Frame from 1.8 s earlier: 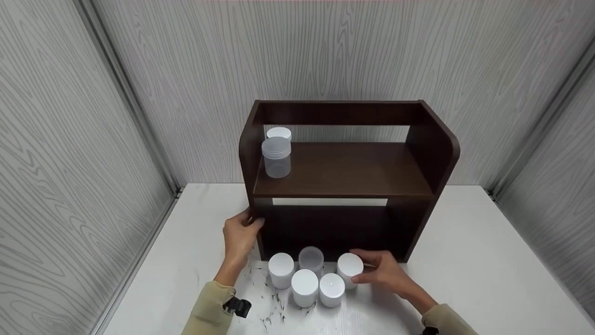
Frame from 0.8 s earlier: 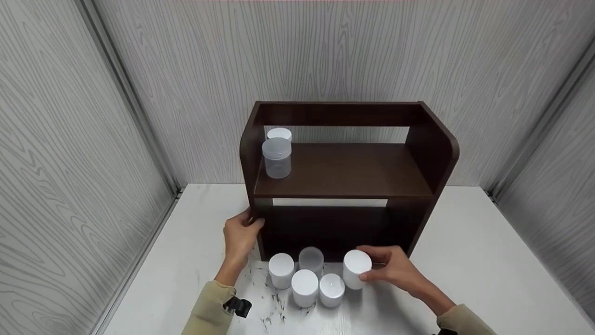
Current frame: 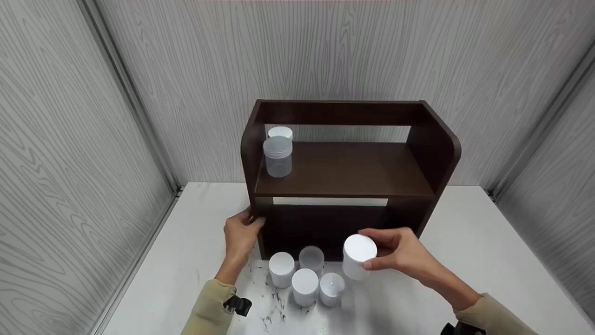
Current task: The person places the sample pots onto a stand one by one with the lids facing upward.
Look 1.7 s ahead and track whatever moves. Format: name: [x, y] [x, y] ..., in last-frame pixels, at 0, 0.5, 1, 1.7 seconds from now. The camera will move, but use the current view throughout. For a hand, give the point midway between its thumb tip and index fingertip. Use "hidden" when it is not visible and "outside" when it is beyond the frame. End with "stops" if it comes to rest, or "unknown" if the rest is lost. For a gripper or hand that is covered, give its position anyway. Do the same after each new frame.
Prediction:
tall white lidded pot: [358, 256] [358, 245] [358, 223] [345, 172]
right hand: [356, 244] [356, 234] [355, 210] [343, 158]

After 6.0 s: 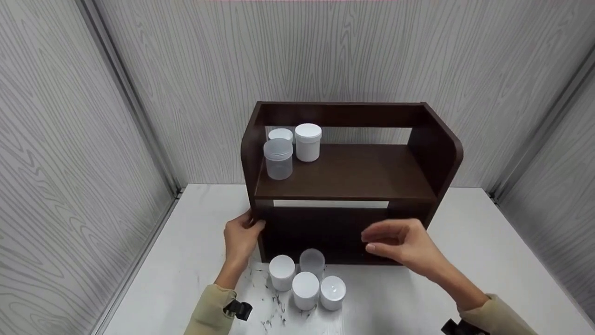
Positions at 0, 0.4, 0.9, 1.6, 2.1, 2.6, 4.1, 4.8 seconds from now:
right hand: [360, 236] [365, 264] [358, 279] [343, 286] [333, 284] [330, 284] [337, 284] [339, 283]

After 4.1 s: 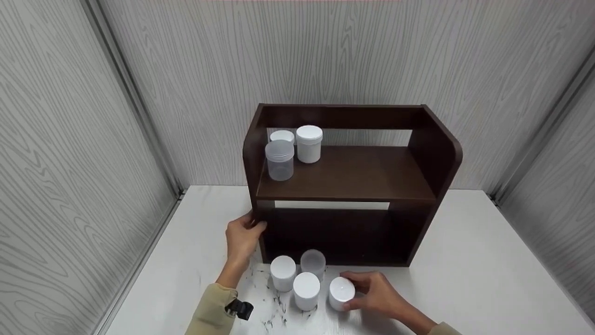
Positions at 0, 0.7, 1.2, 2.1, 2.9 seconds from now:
short white lidded pot: [341, 293] [343, 292] [345, 288] [352, 271] [359, 242]
right hand: [337, 285] [339, 283] [341, 279] [348, 261] [357, 231]

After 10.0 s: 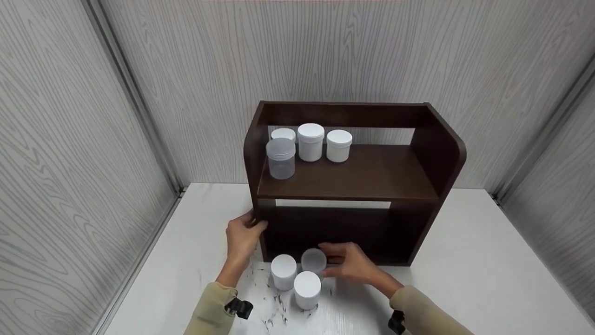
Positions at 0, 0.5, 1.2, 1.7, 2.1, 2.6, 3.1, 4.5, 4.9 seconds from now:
translucent lidded pot: [314, 262] [314, 263] [332, 273] [336, 277] [335, 278] [337, 279] [340, 279] [354, 262] [357, 253]
right hand: [316, 255] [313, 256] [331, 264] [333, 266] [333, 267] [334, 269] [339, 267] [352, 252] [355, 242]

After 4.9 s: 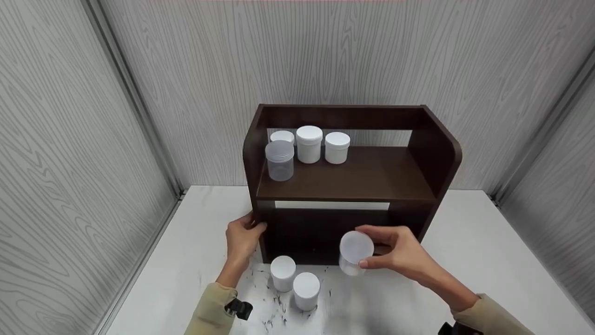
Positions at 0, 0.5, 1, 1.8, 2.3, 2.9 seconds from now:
translucent lidded pot: [355, 253] [357, 240] [359, 222] [367, 175] [369, 157] [372, 149]
right hand: [353, 243] [355, 229] [358, 210] [366, 161] [368, 141] [371, 132]

